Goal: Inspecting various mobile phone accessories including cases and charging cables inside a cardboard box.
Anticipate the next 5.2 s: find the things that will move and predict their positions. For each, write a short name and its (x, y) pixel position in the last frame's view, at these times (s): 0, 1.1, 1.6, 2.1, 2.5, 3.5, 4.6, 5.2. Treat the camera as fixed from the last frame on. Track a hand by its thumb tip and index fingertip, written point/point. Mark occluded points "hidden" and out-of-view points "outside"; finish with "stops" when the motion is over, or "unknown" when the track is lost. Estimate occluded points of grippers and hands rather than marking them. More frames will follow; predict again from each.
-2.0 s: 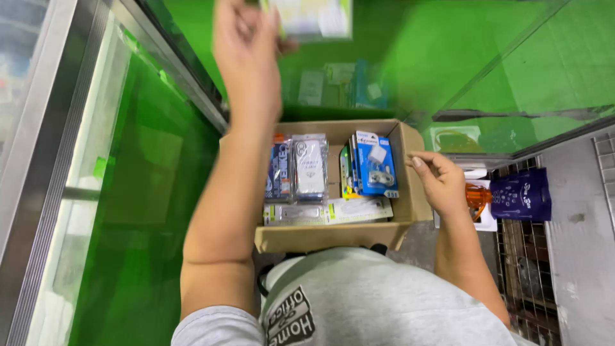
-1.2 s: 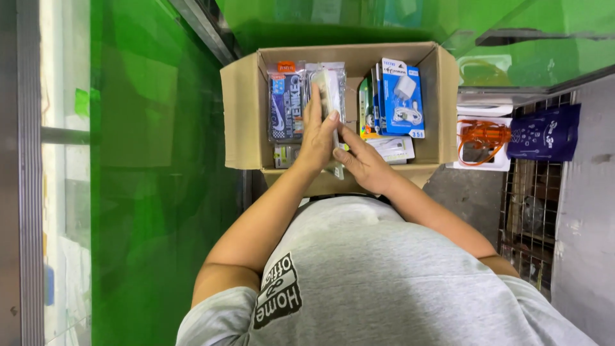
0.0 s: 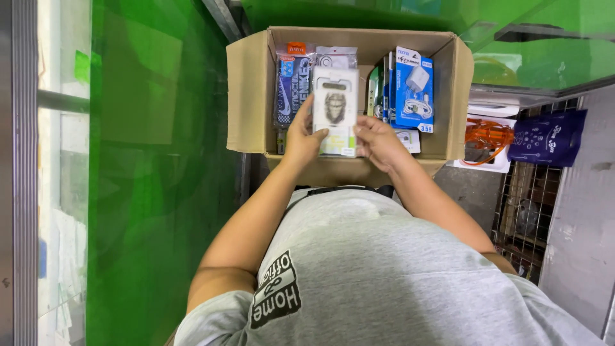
gorilla-print phone case pack: (335, 111) (291, 90) (302, 97) (302, 97) (302, 97) (302, 97) (302, 97) hidden
gorilla-print phone case pack: hidden hidden hidden hidden outside (362, 38) (300, 92) (292, 83)
left hand: (329, 132)/(314, 95) (306, 146)/(298, 120) outside outside (377, 42)/outside (354, 59)/(338, 29) (297, 131)/(279, 100) (305, 138)/(298, 112)
right hand: (356, 127)/(349, 122) (304, 111)/(310, 104) unknown

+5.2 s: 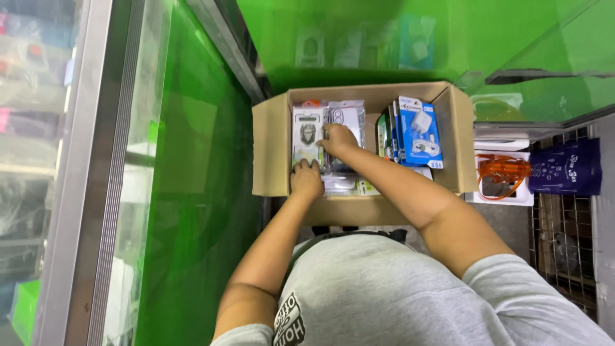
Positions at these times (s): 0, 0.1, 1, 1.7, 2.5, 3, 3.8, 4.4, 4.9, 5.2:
gorilla-print phone case pack: (307, 136) (309, 138) (315, 149) (315, 149) (315, 149) (315, 149) hidden hidden hidden hidden
gorilla-print phone case pack: hidden hidden outside (379, 125) (378, 132) (364, 148) (302, 142) (313, 149) stops
gorilla-print phone case pack: hidden hidden hidden hidden hidden hidden hidden hidden outside (376, 28)
left hand: (321, 182)/(313, 160) (320, 181)/(313, 160) outside (388, 130)/(341, 85) (381, 133)/(335, 94) (346, 175)/(333, 140) (317, 196)/(311, 168) (362, 9)/outside outside (369, 53)/outside
right hand: (319, 141)/(326, 127) (322, 124)/(328, 113) unknown

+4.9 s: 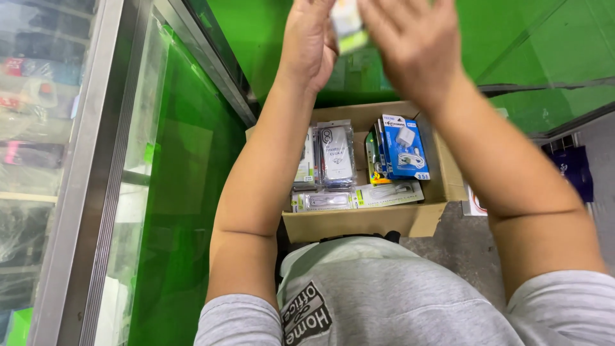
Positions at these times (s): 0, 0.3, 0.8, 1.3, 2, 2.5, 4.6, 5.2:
gorilla-print phone case pack: (348, 21) (357, 63) (338, 139) (341, 148) (344, 149) (356, 172) (311, 169) (311, 169)
gorilla-print phone case pack: hidden hidden hidden hidden hidden hidden outside (371, 78)
left hand: outside (352, 81)/(323, 34) (368, 150)/(309, 114) (356, 155)/(320, 118) (342, 152)/(332, 118) (357, 183)/(343, 145) outside (363, 114)/(332, 70)

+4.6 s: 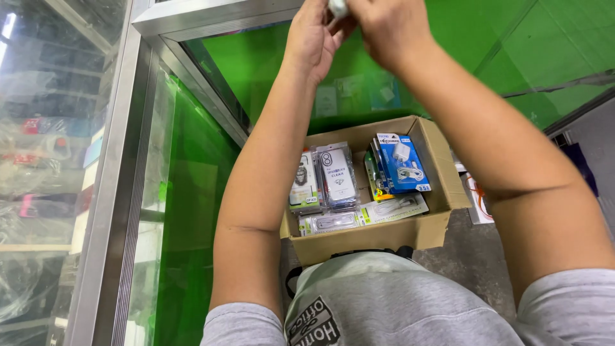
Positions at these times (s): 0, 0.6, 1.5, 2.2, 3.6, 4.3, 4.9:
gorilla-print phone case pack: (337, 8) (356, 105) (352, 148) (356, 150) (331, 179) (294, 179) (284, 188)
left hand: outside (352, 130)/(319, 95) (336, 156)/(337, 129) (360, 159)/(328, 134) (327, 165)/(304, 141) (309, 216)/(297, 198) (321, 158)/(312, 142)

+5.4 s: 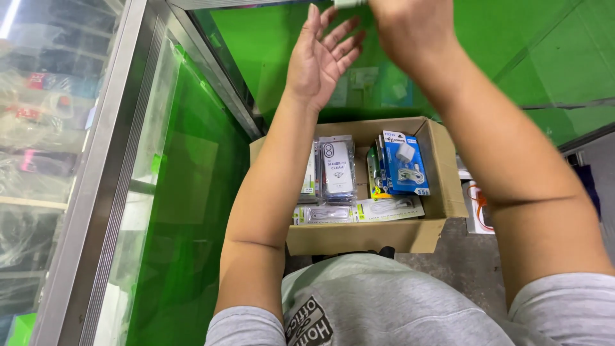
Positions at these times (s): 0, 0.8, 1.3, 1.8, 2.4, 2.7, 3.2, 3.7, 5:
gorilla-print phone case pack: hidden (334, 129) (329, 135) (324, 140) (347, 152) (328, 153) (303, 162) (307, 165) (333, 173)
left hand: (312, 14)/(338, 7) (354, 145)/(313, 113) (310, 146)/(314, 121) (336, 149)/(304, 123) (352, 176)/(331, 139) (332, 197)/(321, 163) (309, 209)/(305, 184) (316, 212)/(312, 189) outside

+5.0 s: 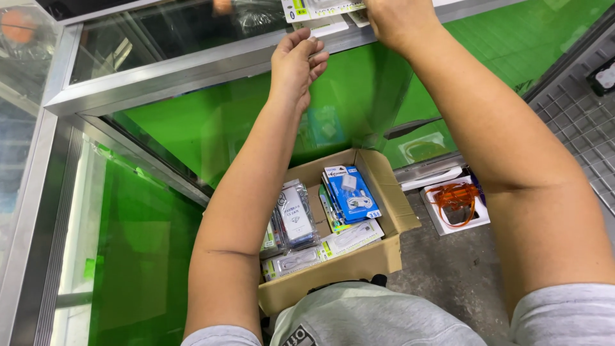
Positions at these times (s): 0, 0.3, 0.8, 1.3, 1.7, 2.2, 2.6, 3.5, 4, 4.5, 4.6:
white and green cable backing card: hidden (309, 17) (296, 89) (284, 155) (275, 203) (289, 218) (281, 219) (257, 237) stops
coiled white charging cable: hidden (320, 12) (310, 83) (302, 145) (296, 191) (339, 183) (343, 189) (304, 208) (283, 225) (301, 243) (307, 252)
clear plastic blister tray: hidden (320, 13) (310, 83) (302, 146) (296, 191) (338, 182) (342, 187) (289, 218) (284, 227) (301, 247) (307, 256)
left hand: (311, 39)/(309, 31) (323, 30)/(326, 28) unknown

